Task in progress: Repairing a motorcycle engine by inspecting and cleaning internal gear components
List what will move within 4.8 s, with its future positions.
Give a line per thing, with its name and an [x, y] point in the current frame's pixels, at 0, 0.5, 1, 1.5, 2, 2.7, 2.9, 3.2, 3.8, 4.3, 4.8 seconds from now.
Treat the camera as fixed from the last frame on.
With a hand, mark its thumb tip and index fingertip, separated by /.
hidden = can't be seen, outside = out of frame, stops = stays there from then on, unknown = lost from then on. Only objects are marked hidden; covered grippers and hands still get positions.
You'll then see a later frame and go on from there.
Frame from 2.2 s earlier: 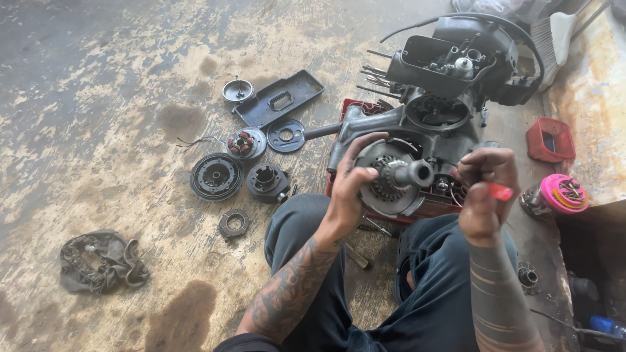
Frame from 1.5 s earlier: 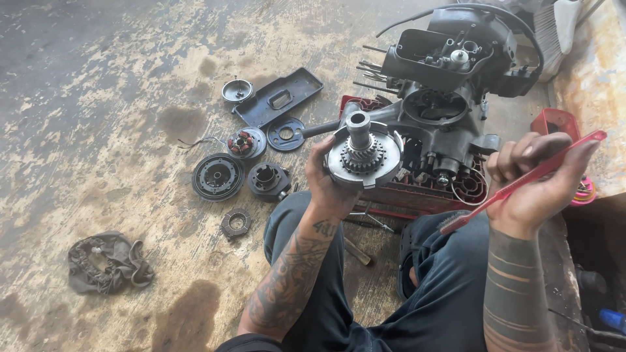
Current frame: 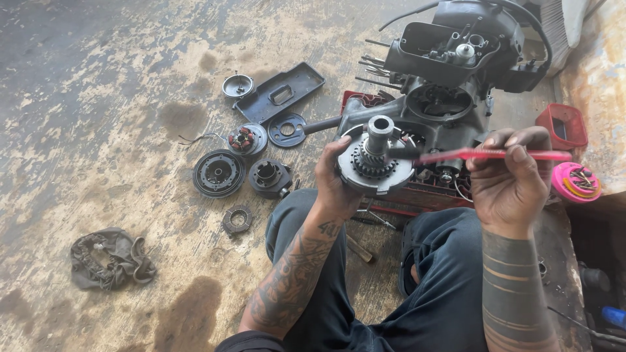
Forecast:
metal clutch basket with gears and shaft: [375, 159] [380, 160] [373, 160] [379, 165] [375, 161] [373, 158] [380, 157] [378, 160] [370, 164] [360, 164] [375, 180]
red toothbrush: [479, 154] [457, 165] [471, 155] [473, 157] [471, 149] [465, 152] [477, 150] [500, 152] [498, 149] [509, 157] [498, 149]
left hand: [345, 141]/[357, 132] [351, 144]/[367, 135] [341, 141]/[350, 140] [348, 147]/[362, 145] [342, 150]/[349, 147] [343, 144]/[363, 129] [348, 149]/[367, 131] [348, 158]/[357, 153] [340, 161]/[359, 125] [346, 175]/[347, 122] [364, 190]/[377, 132]
right hand: [510, 149]/[513, 149] [474, 153]/[481, 154] [495, 138]/[497, 146] [496, 139]/[499, 144] [497, 131]/[501, 138] [489, 135]/[493, 141] [506, 132]/[508, 142] [530, 139]/[532, 145] [544, 133]/[519, 145] [571, 144]/[540, 139] [534, 138]/[518, 138]

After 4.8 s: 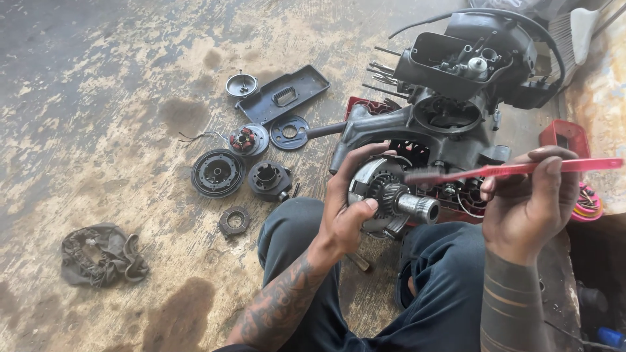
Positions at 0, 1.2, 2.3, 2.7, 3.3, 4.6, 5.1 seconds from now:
metal clutch basket with gears and shaft: [384, 197] [389, 193] [433, 203] [389, 252] [365, 321] [358, 310] [366, 291]
red toothbrush: [513, 169] [480, 173] [510, 163] [547, 187] [518, 169] [474, 262] [470, 265]
left hand: [373, 207]/[389, 146] [374, 202]/[392, 144] [404, 180]/[422, 187] [367, 238]/[396, 241] [340, 311]/[365, 288] [334, 338]/[337, 251] [340, 301]/[360, 242]
right hand: [553, 161]/[534, 159] [511, 164]/[496, 170] [559, 169]/[523, 175] [569, 182]/[569, 185] [532, 175]/[527, 168] [474, 263]/[467, 253] [474, 261]/[471, 254]

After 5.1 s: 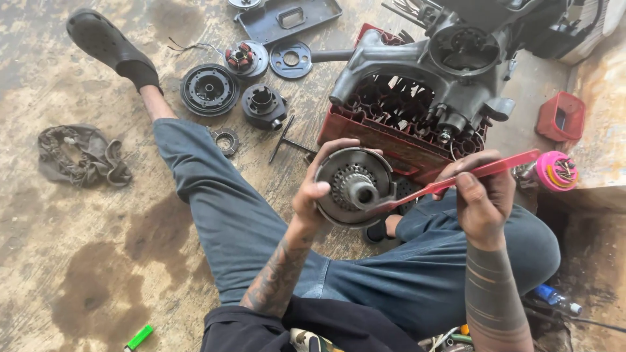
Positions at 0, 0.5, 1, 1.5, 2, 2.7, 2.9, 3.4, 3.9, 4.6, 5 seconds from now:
metal clutch basket with gears and shaft: [354, 187] [364, 186] [352, 186] [347, 186] [354, 189] [349, 182] [348, 182] [343, 183] [343, 188] stops
red toothbrush: [458, 180] [447, 181] [451, 171] [482, 162] [476, 163] [456, 168] [438, 175] [412, 182] [460, 162] [452, 168] [433, 178]
left hand: [328, 189]/[356, 143] [335, 178]/[377, 143] [321, 178]/[354, 142] [321, 173]/[351, 146] [328, 172]/[356, 149] [321, 168]/[345, 139] [319, 172]/[343, 139] [315, 171]/[339, 139] [319, 179]/[340, 146] [313, 180]/[336, 145] [314, 180]/[336, 146]
right hand: [462, 176]/[461, 170] [447, 178]/[448, 171] [460, 164]/[461, 160] [505, 149]/[500, 149] [494, 150]/[487, 153] [472, 156]/[466, 155] [446, 166]/[442, 168] [417, 172]/[415, 174] [470, 152]/[469, 158] [457, 157]/[455, 160] [440, 168]/[435, 171]

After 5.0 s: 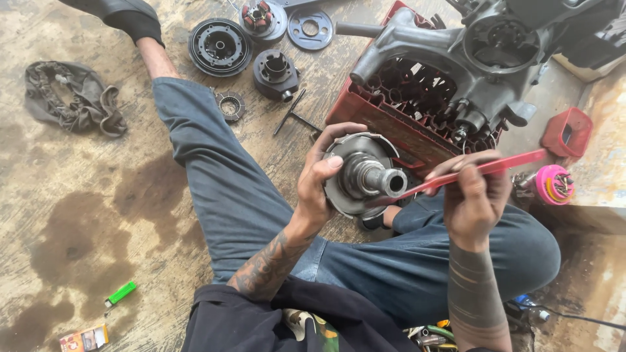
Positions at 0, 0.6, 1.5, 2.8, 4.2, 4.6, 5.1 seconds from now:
metal clutch basket with gears and shaft: [362, 175] [359, 171] [368, 180] [302, 167] hidden hidden hidden
red toothbrush: [456, 177] [494, 166] [466, 155] [470, 157] [485, 126] [479, 131] [479, 127]
left hand: [338, 163]/[363, 130] [331, 154]/[355, 127] [346, 162]/[371, 129] [286, 160]/[308, 117] [116, 179]/[159, 142] [149, 167]/[171, 147] [150, 159]/[171, 146]
right hand: [466, 167]/[459, 170] [514, 157]/[511, 160] [467, 145]/[460, 149] [470, 148]/[462, 151] [489, 114]/[486, 125] [482, 118]/[477, 127] [482, 114]/[478, 124]

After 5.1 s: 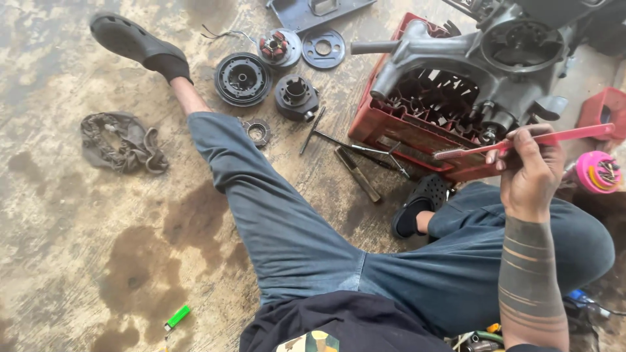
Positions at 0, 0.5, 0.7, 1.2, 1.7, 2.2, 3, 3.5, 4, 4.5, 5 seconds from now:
metal clutch basket with gears and shaft: hidden [87, 336] [213, 285] [381, 201] [389, 210] [381, 219] [375, 230] [359, 225] [363, 239] [352, 226] [362, 227]
red toothbrush: [518, 143] [531, 147] [529, 152] [531, 177] [480, 184] [480, 187] [428, 219] [399, 205] [396, 213] [390, 190] [405, 177]
left hand: [203, 201]/[218, 186] [231, 209]/[257, 188] [246, 209]/[274, 189] [362, 186]/[375, 159] [365, 198]/[386, 170] [354, 210]/[378, 178] [355, 224]/[371, 184] [345, 205]/[360, 205] [354, 209]/[373, 218] [351, 198]/[375, 207] [351, 192]/[380, 204]
right hand: [520, 130]/[517, 140] [528, 135]/[524, 145] [525, 140]/[519, 148] [536, 167]/[529, 174] [470, 177]/[467, 181] [476, 178]/[472, 181] [416, 219]/[417, 217] [386, 204]/[388, 210] [387, 218]/[388, 204] [382, 191]/[388, 190] [394, 179]/[393, 179]

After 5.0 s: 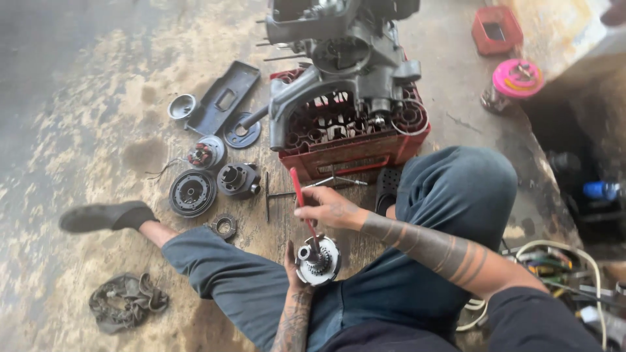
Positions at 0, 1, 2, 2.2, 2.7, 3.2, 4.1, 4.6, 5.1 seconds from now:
metal clutch basket with gears and shaft: [317, 260] [280, 287] [244, 195] [264, 199] [230, 230] [244, 222] [269, 226] [254, 237] [257, 238]
red toothbrush: [303, 205] [342, 141] [319, 128] [307, 133] [308, 168] [298, 199] [310, 192] [305, 190] [304, 193]
left hand: [290, 237]/[323, 231] [244, 303]/[278, 252] [183, 200]/[223, 168] [220, 206]/[232, 170] [196, 237]/[209, 213] [206, 219]/[249, 195] [235, 220]/[254, 197] [220, 238]/[241, 200] [222, 233]/[247, 200]
right hand: [293, 214]/[296, 213] [333, 153]/[327, 145] [342, 155]/[304, 139] [317, 162]/[294, 143] [323, 171]/[309, 164] [290, 184]/[306, 184] [297, 171]/[317, 178] [291, 170]/[314, 176] [291, 168]/[314, 175]

